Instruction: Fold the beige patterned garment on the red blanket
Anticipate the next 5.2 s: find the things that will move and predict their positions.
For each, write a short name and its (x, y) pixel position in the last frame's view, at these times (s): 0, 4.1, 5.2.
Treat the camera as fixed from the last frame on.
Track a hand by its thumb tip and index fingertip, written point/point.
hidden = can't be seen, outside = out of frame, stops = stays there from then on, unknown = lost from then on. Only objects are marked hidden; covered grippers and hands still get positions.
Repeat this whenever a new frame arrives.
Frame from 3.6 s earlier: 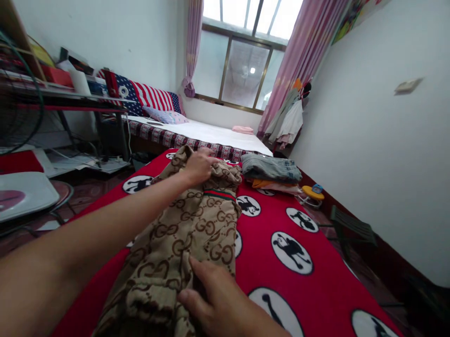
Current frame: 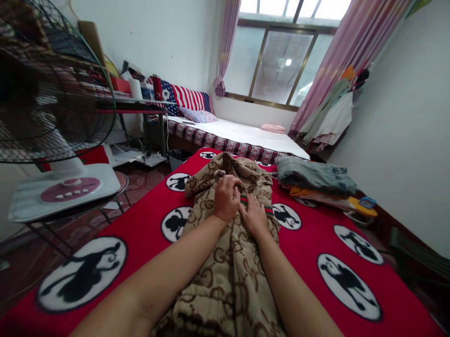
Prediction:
beige patterned garment: (229, 215) (238, 218) (238, 206)
left hand: (234, 190)/(239, 185) (288, 238)/(289, 236) (249, 195)/(252, 183)
right hand: (240, 206)/(247, 195) (270, 200)/(271, 194) unknown

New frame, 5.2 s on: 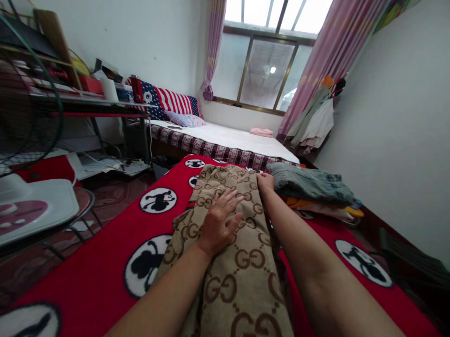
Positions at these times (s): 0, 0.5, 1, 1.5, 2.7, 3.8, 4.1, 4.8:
beige patterned garment: (229, 229) (226, 234) (227, 237) (224, 252) (229, 240) (227, 228) (226, 232) (221, 257)
left hand: (241, 215)/(244, 199) (230, 207)/(225, 194) (229, 206)/(224, 190) (219, 211)/(222, 197) (255, 219)/(252, 203) (245, 216)/(238, 195) (244, 213)/(233, 195) (204, 256)/(220, 242)

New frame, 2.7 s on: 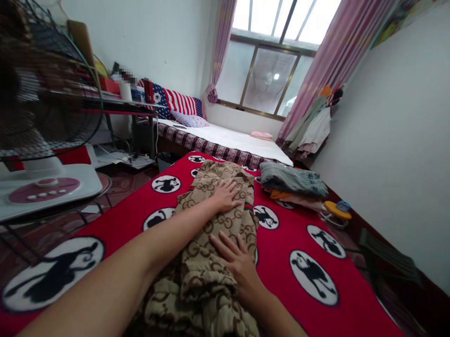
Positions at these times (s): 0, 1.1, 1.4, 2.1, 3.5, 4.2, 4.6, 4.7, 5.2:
beige patterned garment: (219, 213) (220, 211) (219, 214) (213, 225) (229, 173) (226, 187) stops
left hand: (242, 201)/(241, 190) (235, 200)/(230, 184) (234, 198)/(227, 184) (200, 223)/(213, 215) (226, 159)/(223, 147) (225, 191)/(223, 183) (224, 191)/(222, 179) (223, 191)/(218, 172) (229, 195)/(226, 186)
right hand: (214, 276)/(203, 254) (244, 171)/(243, 170) (240, 189)/(238, 181) (258, 251)/(250, 228) (248, 178)/(253, 170) (251, 196)/(254, 195) (243, 178)/(245, 173) (246, 177)/(247, 169) (246, 185)/(247, 181)

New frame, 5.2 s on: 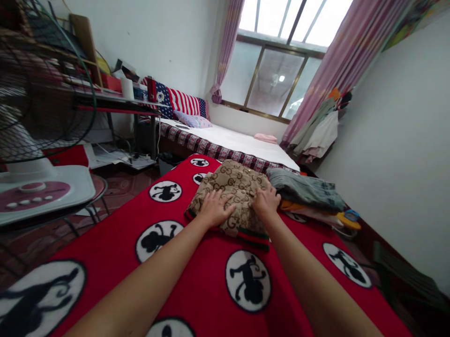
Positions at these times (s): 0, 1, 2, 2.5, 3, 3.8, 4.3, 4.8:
beige patterned garment: (232, 198) (233, 200) (227, 210) (228, 211) (229, 210) (233, 211) (229, 208) (231, 201)
left hand: (235, 207)/(232, 195) (208, 196)/(199, 189) (222, 173)/(217, 175) (216, 178)/(214, 171) (235, 199)/(233, 191) (221, 189)/(224, 185) (190, 189)/(193, 188) (189, 189)/(192, 187)
right hand: (254, 196)/(254, 191) (262, 220)/(266, 209) (243, 220)/(239, 209) (244, 214)/(252, 206) (249, 214)/(260, 205) (250, 214)/(249, 208) (220, 257)/(229, 209) (233, 227)/(233, 214)

